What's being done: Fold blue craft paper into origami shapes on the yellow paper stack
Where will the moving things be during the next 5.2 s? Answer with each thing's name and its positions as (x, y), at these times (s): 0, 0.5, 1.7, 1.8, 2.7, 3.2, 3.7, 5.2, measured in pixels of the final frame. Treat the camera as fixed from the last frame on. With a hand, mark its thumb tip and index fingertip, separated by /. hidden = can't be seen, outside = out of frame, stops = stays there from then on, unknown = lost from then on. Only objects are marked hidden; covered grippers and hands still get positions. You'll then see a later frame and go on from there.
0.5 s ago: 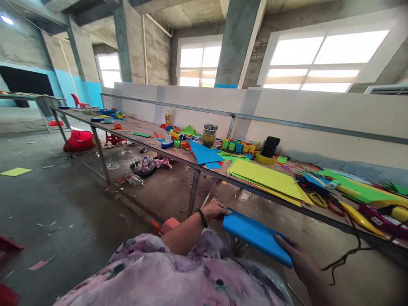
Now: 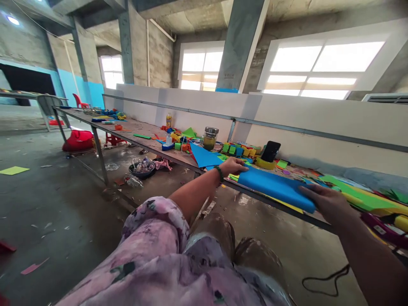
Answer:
blue square paper sheet: (275, 188) (265, 177) (260, 185) (255, 183) (256, 183) (262, 185) (262, 184) (257, 181)
left hand: (256, 169)/(243, 169) (249, 163)/(246, 162) (248, 176)/(259, 184) (249, 176)/(258, 183) (250, 176)/(260, 182) (251, 179)/(260, 181) (256, 187)/(253, 180) (246, 195)/(241, 184)
right hand: (298, 185)/(297, 190) (277, 175)/(284, 180) (276, 183)/(266, 183) (270, 184)/(261, 185) (266, 192)/(266, 194) (284, 199)/(279, 201) (282, 199)/(275, 200) (258, 190)/(271, 192)

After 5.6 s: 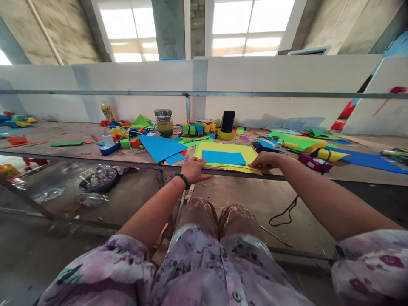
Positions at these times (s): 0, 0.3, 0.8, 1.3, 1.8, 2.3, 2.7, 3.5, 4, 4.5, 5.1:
blue square paper sheet: (224, 157) (224, 157) (221, 157) (225, 159) (237, 162) (226, 154) (240, 165) (225, 155) (223, 154) (218, 156) (219, 156)
left hand: (213, 176)/(208, 164) (217, 175)/(206, 166) (218, 176)/(209, 162) (206, 176)/(200, 162) (195, 148)/(211, 154) (198, 155)/(196, 150) (200, 168)/(191, 154) (211, 154)/(204, 161) (207, 155)/(204, 148) (224, 175)/(218, 161) (223, 177)/(218, 164)
right hand: (248, 166)/(260, 165) (236, 155)/(241, 158) (223, 163)/(226, 163) (220, 157)/(225, 154) (236, 145)/(231, 150) (262, 159)/(257, 164) (261, 175)/(260, 169) (235, 156)/(241, 161) (234, 155)/(240, 156) (230, 157)/(232, 156) (231, 163)/(234, 164)

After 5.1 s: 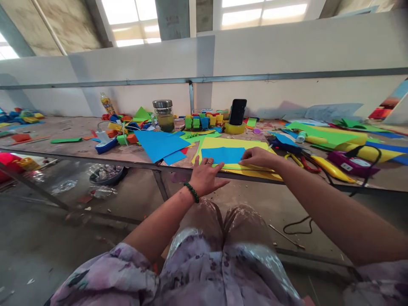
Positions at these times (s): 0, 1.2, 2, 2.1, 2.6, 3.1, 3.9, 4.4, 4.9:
blue square paper sheet: (225, 156) (233, 156) (231, 147) (230, 153) (231, 159) (240, 149) (238, 157) stops
left hand: (229, 181)/(223, 164) (213, 180)/(208, 164) (217, 152)/(204, 130) (221, 155)/(207, 133) (218, 162)/(224, 143) (214, 170)/(232, 163) (214, 181)/(219, 167) (211, 171)/(217, 170) (212, 171)/(218, 168)
right hand: (240, 163)/(243, 164) (223, 146)/(228, 146) (249, 139)/(242, 143) (249, 141)/(242, 146) (249, 155)/(244, 160) (254, 149)/(247, 154) (264, 164)/(263, 162) (269, 166)/(257, 162) (264, 164)/(257, 162)

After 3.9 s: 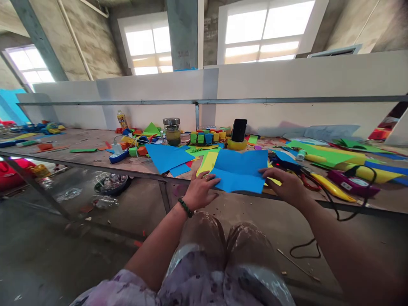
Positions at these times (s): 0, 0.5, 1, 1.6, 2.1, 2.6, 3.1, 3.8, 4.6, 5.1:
blue square paper sheet: (239, 171) (240, 171) (240, 172) (232, 163) (232, 162) (232, 166) (232, 169) (231, 168) (233, 169) (236, 165)
left hand: (216, 193)/(221, 180) (214, 184)/(219, 183) (214, 183)/(220, 181) (207, 171)/(205, 177) (208, 172)/(208, 175) (212, 167)/(207, 171) (210, 169)/(206, 174) (242, 194)/(233, 177) (216, 188)/(211, 175) (213, 177)/(203, 160)
right hand: (263, 179)/(262, 177) (268, 181)/(257, 177) (264, 179)/(257, 177) (250, 169)/(250, 167) (252, 168)/(255, 168) (256, 170)/(256, 167) (257, 172)/(259, 169) (237, 176)/(239, 172) (237, 168)/(242, 162) (243, 154)/(242, 153)

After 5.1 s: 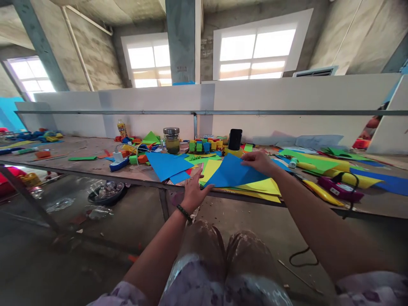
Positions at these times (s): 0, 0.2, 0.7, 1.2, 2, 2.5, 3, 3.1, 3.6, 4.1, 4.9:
blue square paper sheet: (233, 173) (225, 167) (234, 184) (239, 187) (241, 181) (234, 178) (230, 177) (231, 177) (228, 176) (238, 163) (233, 178)
left hand: (212, 184)/(202, 168) (216, 183)/(208, 166) (223, 200)/(222, 182) (212, 186)/(218, 186) (215, 182)/(217, 183) (221, 181)/(222, 173) (237, 198)/(231, 185) (228, 196)/(223, 184) (212, 192)/(202, 175) (210, 189)/(200, 172) (216, 192)/(222, 184)
right hand: (239, 163)/(239, 161) (241, 161)/(240, 162) (252, 186)/(253, 180) (257, 184)/(254, 176) (264, 185)/(258, 184) (258, 184)/(256, 176) (250, 186)/(248, 178) (258, 187)/(254, 179) (239, 178)/(244, 171) (248, 157)/(249, 160) (259, 186)/(247, 181)

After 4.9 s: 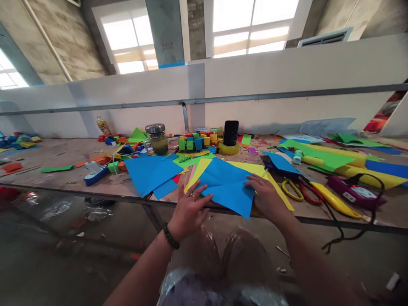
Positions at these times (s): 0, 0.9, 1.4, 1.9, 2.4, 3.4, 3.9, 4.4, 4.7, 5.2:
blue square paper sheet: (228, 185) (220, 175) stops
left hand: (207, 207)/(213, 196) (220, 205)/(217, 192) (216, 201)/(215, 194) (215, 202)/(214, 195) (217, 200)/(214, 192) stops
right hand: (258, 193)/(244, 187) (241, 191)/(232, 194) (227, 181)/(233, 184) (226, 183)/(233, 185) (226, 183)/(234, 184) (225, 183)/(234, 184) (225, 182)/(233, 184) (225, 182)/(234, 184) (225, 182)/(234, 184) (228, 181)/(228, 177)

